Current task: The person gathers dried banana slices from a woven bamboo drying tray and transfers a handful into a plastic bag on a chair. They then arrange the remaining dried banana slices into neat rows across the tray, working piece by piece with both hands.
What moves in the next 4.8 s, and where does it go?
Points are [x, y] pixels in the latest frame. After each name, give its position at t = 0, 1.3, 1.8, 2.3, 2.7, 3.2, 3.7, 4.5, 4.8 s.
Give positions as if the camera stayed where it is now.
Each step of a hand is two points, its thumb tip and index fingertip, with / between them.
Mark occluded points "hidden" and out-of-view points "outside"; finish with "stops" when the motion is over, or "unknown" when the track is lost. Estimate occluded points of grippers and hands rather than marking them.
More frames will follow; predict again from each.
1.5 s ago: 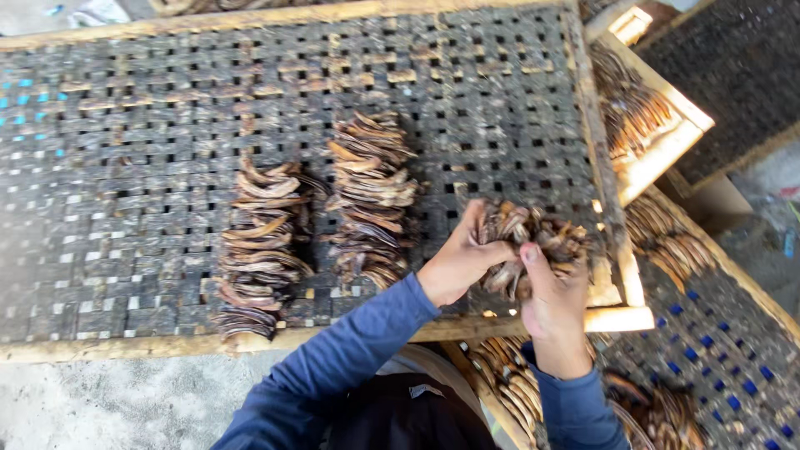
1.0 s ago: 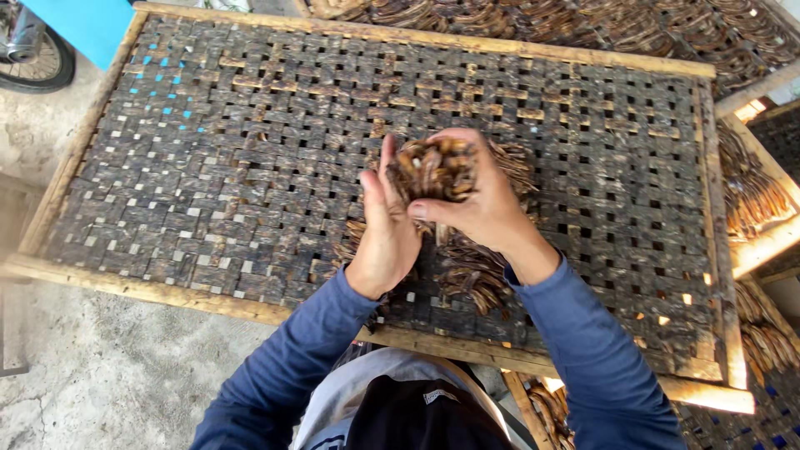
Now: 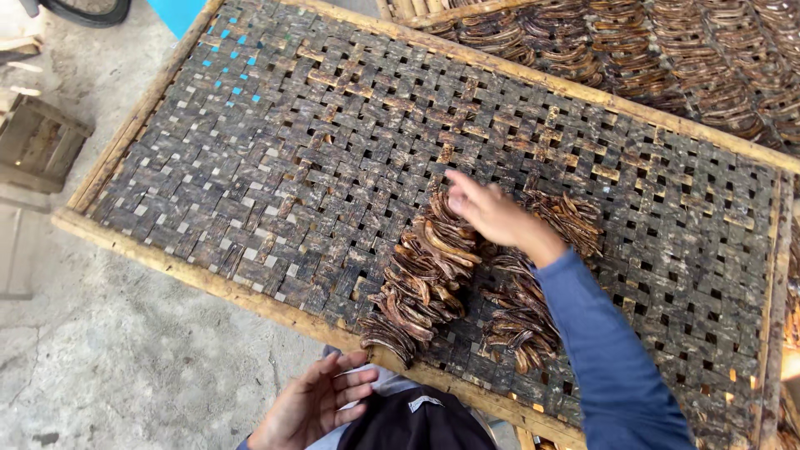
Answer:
bunch of dried banana slices: [435, 250] [427, 267] [435, 260] [426, 255] [501, 319] outside outside outside outside
left hand: [333, 351]/[363, 358] [419, 281]/[413, 270] [428, 267]/[419, 247] [418, 263]/[406, 241] [506, 355]/[483, 283] outside outside outside outside
right hand: [455, 201]/[453, 176] [431, 257]/[461, 219] [456, 247]/[449, 235] [448, 249]/[423, 234] [537, 339]/[519, 290] outside outside outside outside

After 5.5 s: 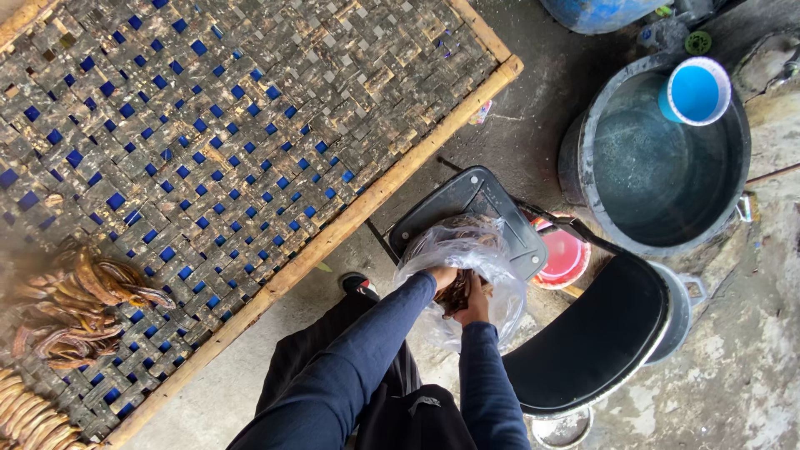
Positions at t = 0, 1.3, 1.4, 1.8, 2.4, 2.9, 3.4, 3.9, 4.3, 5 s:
bunch of dried banana slices: [458, 290] [458, 284] [476, 271] hidden hidden hidden hidden hidden hidden hidden
clear plastic bag: [460, 281] [480, 286] [484, 285] [476, 259] stops
left hand: [473, 243]/[474, 229] [441, 309]/[432, 314] [450, 318]/[445, 316] [390, 321]/[390, 311] outside outside outside outside outside outside
right hand: [475, 259]/[460, 261] [443, 295]/[456, 263] [441, 293]/[452, 261] [439, 282]/[445, 257] [90, 386]/[57, 363] outside outside outside outside outside

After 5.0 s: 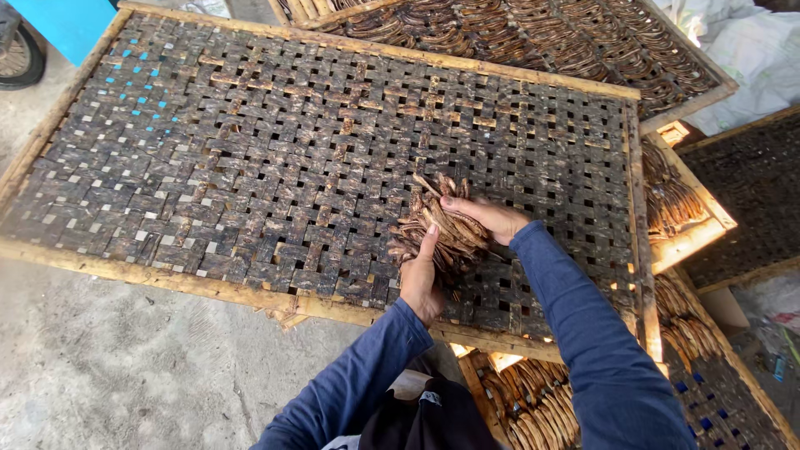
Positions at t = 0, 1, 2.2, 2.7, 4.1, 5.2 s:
bunch of dried banana slices: [440, 231] [475, 212] outside outside outside outside
left hand: [436, 228]/[440, 241] [471, 224]/[448, 193] outside outside outside outside
right hand: [448, 200]/[441, 206] [496, 211]/[479, 202] outside outside outside outside

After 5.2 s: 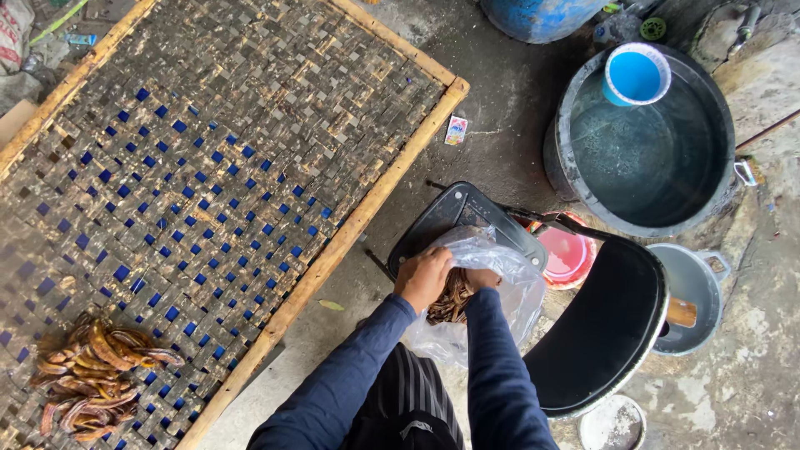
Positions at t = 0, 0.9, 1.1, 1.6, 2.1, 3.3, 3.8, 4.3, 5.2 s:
bunch of dried banana slices: [450, 296] [487, 282] hidden hidden hidden hidden hidden hidden hidden
clear plastic bag: [472, 294] [401, 342] [401, 342] hidden hidden hidden hidden hidden hidden
left hand: [451, 258]/[447, 257] [302, 391]/[297, 374] outside outside outside unknown
right hand: [455, 249]/[456, 240] [474, 280]/[481, 270] [408, 229]/[413, 219] outside outside outside outside outside outside

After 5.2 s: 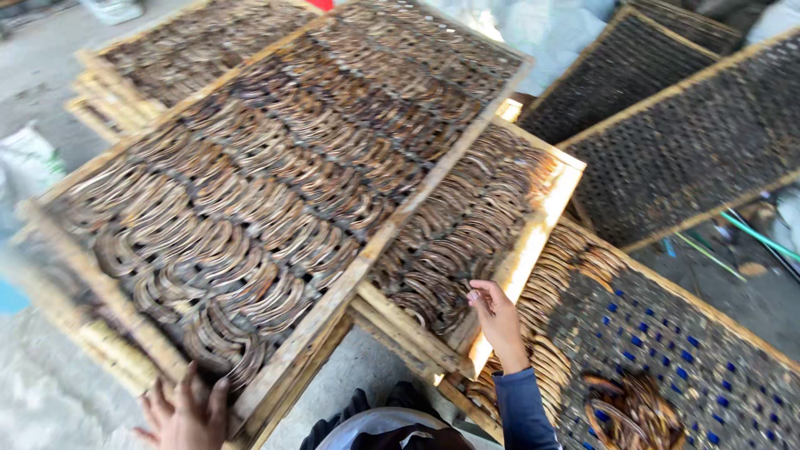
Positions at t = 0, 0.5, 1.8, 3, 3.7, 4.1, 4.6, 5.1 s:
bamboo tray full of dried banana rows: [294, 181] [310, 180] [329, 157] [344, 263] [315, 243] [344, 251] [335, 214] [397, 208]
left hand: [228, 384]/[192, 367] [214, 387]/[177, 376] [143, 405]/[116, 393] outside [376, 416]/[375, 378] [333, 412]/[314, 385] [360, 372]/[342, 351] [488, 342]/[493, 328]
right hand: [472, 294]/[471, 281] [404, 272]/[403, 256] [444, 131]/[458, 118] [460, 388]/[452, 386] [488, 376]/[494, 373] [580, 288]/[585, 278] [574, 260]/[573, 244] [657, 427]/[666, 420]

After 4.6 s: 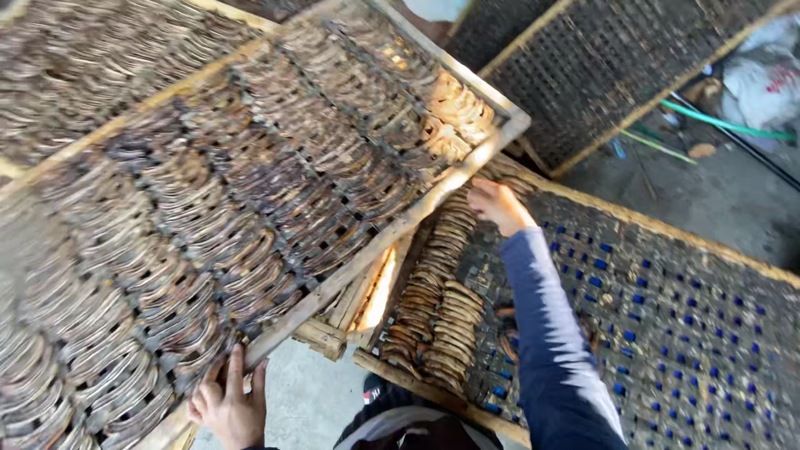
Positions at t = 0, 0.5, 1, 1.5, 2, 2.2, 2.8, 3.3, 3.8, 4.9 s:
bamboo tray full of dried banana rows: [200, 212] [273, 191] stops
single dried banana slice: hidden hidden [510, 304] [474, 279] stops
single dried banana slice: hidden hidden hidden hidden hidden hidden [538, 299] [530, 298] [494, 275] [475, 278]
left hand: [266, 362]/[239, 348] [372, 307]/[370, 293] [495, 312]/[497, 299] [460, 277]/[461, 268] [459, 284]/[459, 271] [473, 282]/[474, 274] [524, 300]/[526, 291] [517, 301]/[519, 295] [486, 270]/[487, 266] [540, 307]/[548, 294]
right hand: [475, 196]/[476, 179] [581, 337]/[590, 328] [519, 313]/[520, 302] [478, 283]/[481, 276] [546, 302]/[555, 308] [556, 315]/[564, 315] [550, 313]/[556, 306] [543, 308]/[543, 294] [505, 286]/[505, 281] [569, 319]/[569, 316]

